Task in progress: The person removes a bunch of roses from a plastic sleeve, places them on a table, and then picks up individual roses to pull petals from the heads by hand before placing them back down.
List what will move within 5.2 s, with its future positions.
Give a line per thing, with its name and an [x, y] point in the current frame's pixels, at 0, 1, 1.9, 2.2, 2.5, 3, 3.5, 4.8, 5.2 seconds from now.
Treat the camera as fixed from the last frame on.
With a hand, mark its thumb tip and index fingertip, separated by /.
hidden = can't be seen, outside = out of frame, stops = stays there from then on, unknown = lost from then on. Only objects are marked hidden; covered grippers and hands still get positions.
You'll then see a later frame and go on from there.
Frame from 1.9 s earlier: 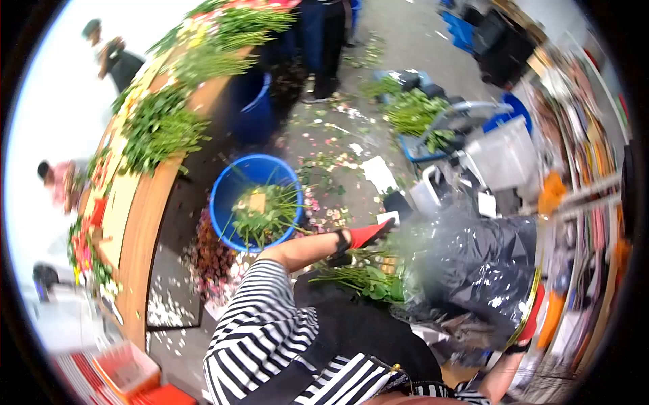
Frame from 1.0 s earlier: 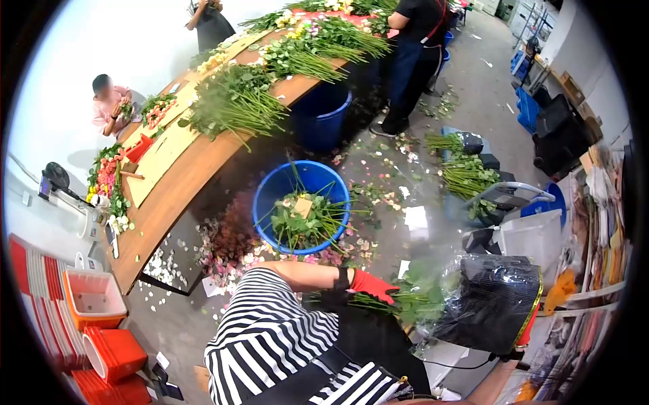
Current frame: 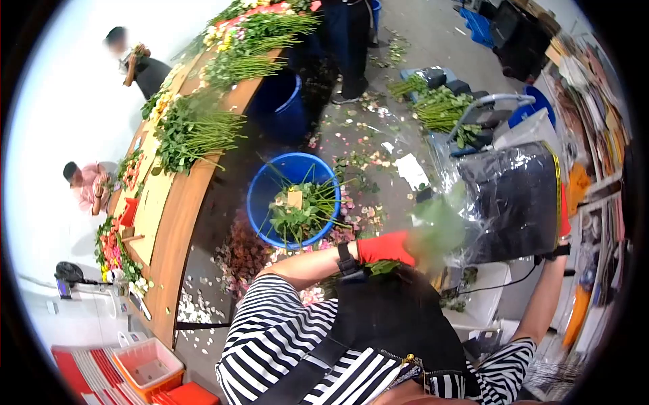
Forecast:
bunch of white roses: [434, 233] [436, 235] [467, 255] [465, 249] [454, 253] [437, 265] [450, 269] [465, 267] [467, 253]
black and clear plastic sleeve: [505, 205] [477, 219] [491, 244] [505, 225] [505, 218] [482, 244] [472, 266] [503, 306] [504, 292]
left hand: [415, 265]/[427, 240] [408, 269]/[418, 246] [445, 275]/[451, 272] [440, 272]/[449, 267] [435, 275]/[443, 263] [411, 273]/[412, 278] [433, 284]/[437, 278] [411, 275]/[425, 263] [418, 262]/[428, 256]
right hand: [561, 194]/[564, 186] [532, 209]/[532, 208] [542, 254]/[535, 263] [558, 233]/[558, 242] [557, 218]/[560, 231] [535, 232]/[537, 240] [519, 270]/[514, 280] [527, 325]/[525, 329] [522, 309]/[522, 312]

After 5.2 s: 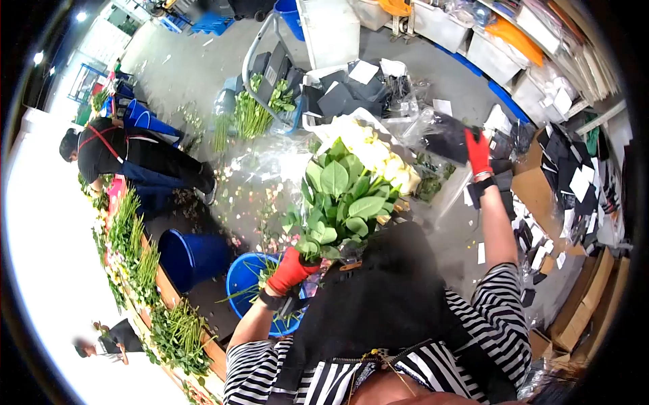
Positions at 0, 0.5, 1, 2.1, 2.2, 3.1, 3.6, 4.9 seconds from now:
bunch of white roses: [347, 197] [355, 218] [363, 225] [314, 219] [291, 240] outside outside outside
black and clear plastic sleeve: [441, 137] [367, 132] [418, 138] hidden hidden hidden hidden hidden
left hand: [324, 259]/[325, 245] [323, 276]/[319, 260] [324, 276]/[322, 260] [322, 283]/[308, 269] [318, 297]/[306, 286] outside [279, 401]/outside [338, 305]/[330, 299]
right hand: [465, 131]/[472, 129] [469, 132]/[472, 134] [451, 111]/[449, 115] [437, 157]/[434, 162] [423, 178]/[423, 182] [348, 253]/[353, 252] [336, 260]/[342, 260] [388, 181]/[391, 173]

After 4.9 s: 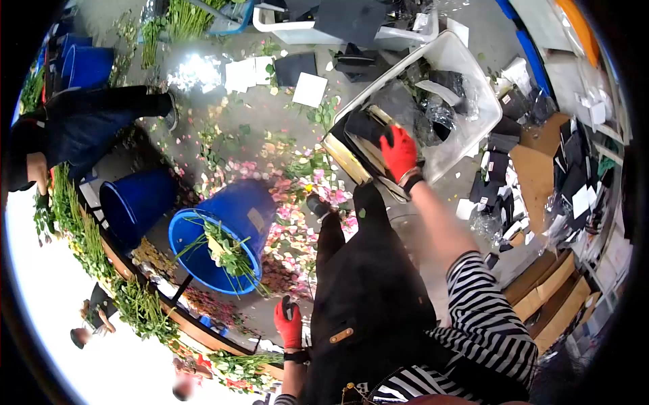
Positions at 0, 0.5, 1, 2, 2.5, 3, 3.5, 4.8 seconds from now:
bunch of white roses: hidden hidden [396, 91] [400, 98] [399, 113] [413, 264] [362, 344] outside
black corrugated wrapper: [367, 132] [373, 142] [370, 131] [373, 131] [453, 134] [521, 336] [514, 352] [416, 400]
black and clear plastic sleeve: hidden [385, 111] [390, 115] [389, 110] [467, 93] [558, 249] [457, 284] hidden
left hand: [296, 307]/[285, 297] [348, 196]/[338, 184] [365, 149]/[356, 143] [368, 145]/[358, 144] [360, 183]/[346, 171] [318, 209]/[282, 167] [293, 298]/[317, 290] [293, 393]/[304, 370]
right hand: [382, 138]/[389, 126] [390, 113]/[392, 99] [398, 111]/[398, 97] [386, 144]/[393, 122] [484, 139]/[491, 125] [567, 338]/[587, 317] [563, 355]/[590, 329] unknown

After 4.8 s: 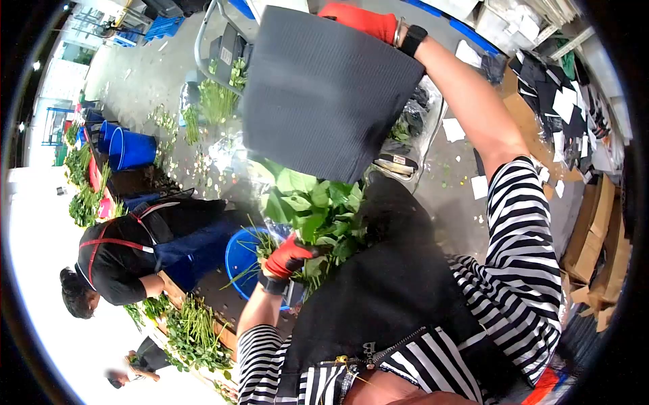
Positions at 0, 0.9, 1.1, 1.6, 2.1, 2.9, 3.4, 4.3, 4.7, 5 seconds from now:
bunch of white roses: [314, 208] [332, 171] [323, 157] [343, 134] [355, 147] [344, 145] [359, 150] [309, 222] [281, 350] [296, 388]
black corrugated wrapper: [324, 96] [376, 93] [429, 76] hidden hidden hidden hidden hidden hidden hidden
black and clear plastic sleeve: hidden [308, 111] [287, 111] [315, 85] [333, 110] [430, 66] [395, 75] hidden hidden hidden
left hand: [313, 259]/[319, 229] [324, 252]/[323, 231] [317, 255]/[316, 237] [329, 225]/[324, 204] [331, 236]/[319, 203] [320, 246]/[319, 216] [321, 242]/[312, 213] [348, 281]/[324, 273] [337, 339]/[328, 339] [342, 368]/[333, 370]
right hand: [325, 33]/[310, 20] [399, 63]/[396, 65] [461, 64]/[467, 68] [383, 73]/[376, 68] [365, 72]/[366, 62] [476, 50]/[480, 61] [395, 75]/[388, 71] [421, 102]/[421, 107] [352, 193]/[358, 190] [309, 230]/[312, 229]

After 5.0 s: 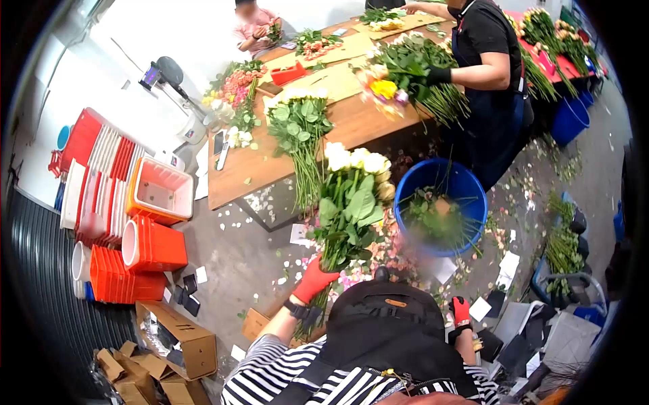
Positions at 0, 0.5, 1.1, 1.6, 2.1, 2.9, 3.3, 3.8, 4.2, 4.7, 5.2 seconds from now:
bunch of white roses: [299, 129] [299, 129] [299, 129] [299, 129] [282, 111] [263, 85] stops
bunch of white roses: [350, 208] [266, 223] [253, 125] [272, 131] [256, 120] [256, 111] stops
single white rose: hidden hidden hidden hidden [312, 105] [335, 85] [319, 65] [309, 101] [302, 103] [299, 101] [293, 99]
left hand: [340, 274]/[337, 254] [288, 277]/[279, 267] [272, 158]/[255, 156] [288, 156]/[265, 154] [260, 140]/[248, 136] [257, 133]/[245, 125] [277, 67]/[279, 60] [284, 87]/[290, 83] [292, 110]/[288, 98] [287, 106]/[284, 102] [282, 106]/[286, 100]
right hand: [455, 297]/[453, 299] [405, 239]/[408, 239] [359, 172]/[363, 167] [324, 152]/[333, 147] [290, 143]/[292, 145] [312, 124]/[315, 119] [313, 106]/[315, 99] [327, 150]/[323, 140] [292, 92]/[295, 76] [310, 92]/[312, 87] [295, 89]/[300, 76]

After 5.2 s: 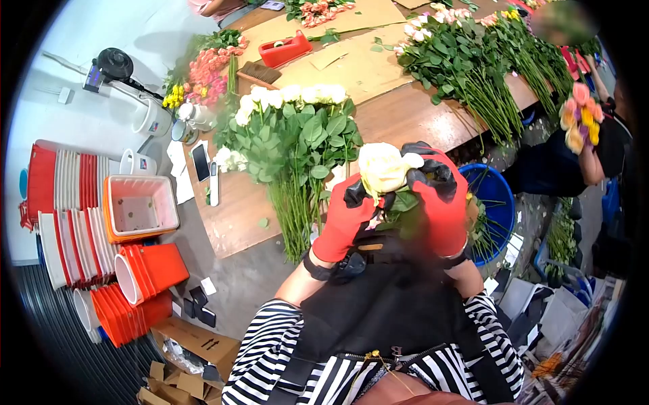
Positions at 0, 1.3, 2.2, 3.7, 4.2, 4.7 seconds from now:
single white rose: [385, 177] [385, 173] [379, 171] [293, 142] [301, 120] [345, 117]
small white rose: hidden hidden hidden hidden [343, 115] [391, 91]
left hand: [370, 199]/[366, 174] [374, 196]/[377, 177] [373, 198]/[363, 173] [295, 160]/[301, 141] [320, 167]/[311, 150] [354, 192]/[349, 188]
right hand: [413, 183]/[419, 150] [412, 194]/[417, 170] [423, 175]/[427, 152] [401, 217]/[395, 192] [405, 185]/[403, 170] [407, 150]/[415, 138]

